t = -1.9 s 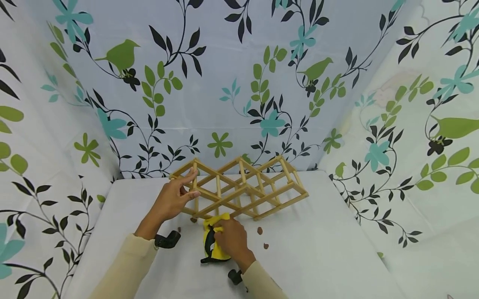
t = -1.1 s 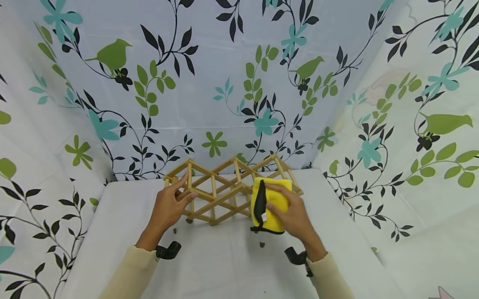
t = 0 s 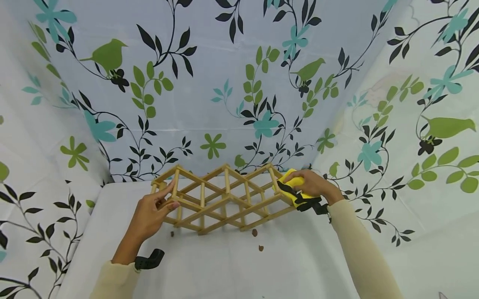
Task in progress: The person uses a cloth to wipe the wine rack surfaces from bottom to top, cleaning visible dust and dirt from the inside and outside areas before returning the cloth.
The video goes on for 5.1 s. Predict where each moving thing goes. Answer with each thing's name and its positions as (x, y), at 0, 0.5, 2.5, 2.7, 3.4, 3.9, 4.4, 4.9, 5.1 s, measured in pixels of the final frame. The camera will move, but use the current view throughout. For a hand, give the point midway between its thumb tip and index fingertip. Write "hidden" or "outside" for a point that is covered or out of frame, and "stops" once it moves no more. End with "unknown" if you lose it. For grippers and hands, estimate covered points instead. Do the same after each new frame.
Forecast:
yellow cloth with black trim: (297, 189) (283, 173) (298, 203) (310, 199) (257, 158) (245, 165) (265, 160) (253, 170) (251, 185)
right hand: (286, 184) (279, 165) (291, 191) (299, 190) (251, 152) (235, 161) (257, 157) (244, 170) (243, 183)

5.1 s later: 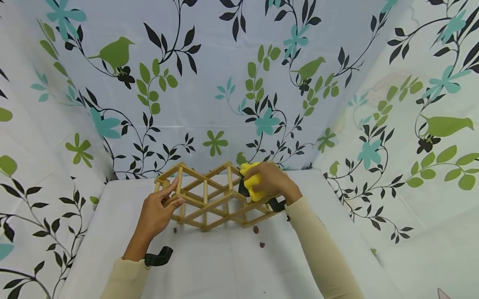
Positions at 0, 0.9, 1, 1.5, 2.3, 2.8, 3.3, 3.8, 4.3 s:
yellow cloth with black trim: (253, 182) (258, 201) (257, 191) (276, 191) (259, 167) (223, 168) (202, 174) (212, 174) (213, 182)
left hand: (179, 187) (178, 187) (179, 187) (178, 187) (180, 189) (184, 192) (187, 191) stops
right hand: (245, 180) (248, 194) (246, 189) (268, 187) (252, 163) (216, 162) (196, 173) (206, 168) (207, 182)

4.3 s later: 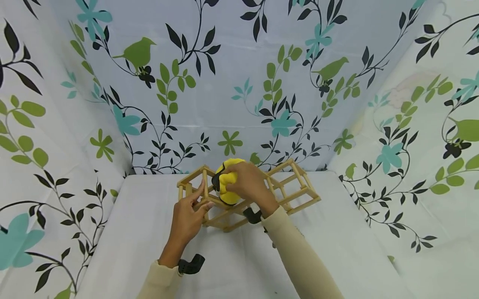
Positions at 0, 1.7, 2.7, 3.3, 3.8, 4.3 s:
yellow cloth with black trim: (228, 182) (228, 195) (187, 175) (187, 154) (184, 193) (178, 190)
left hand: (205, 190) (205, 192) (180, 213) stops
right hand: (222, 181) (222, 196) (182, 173) (178, 158) (177, 192) (171, 192)

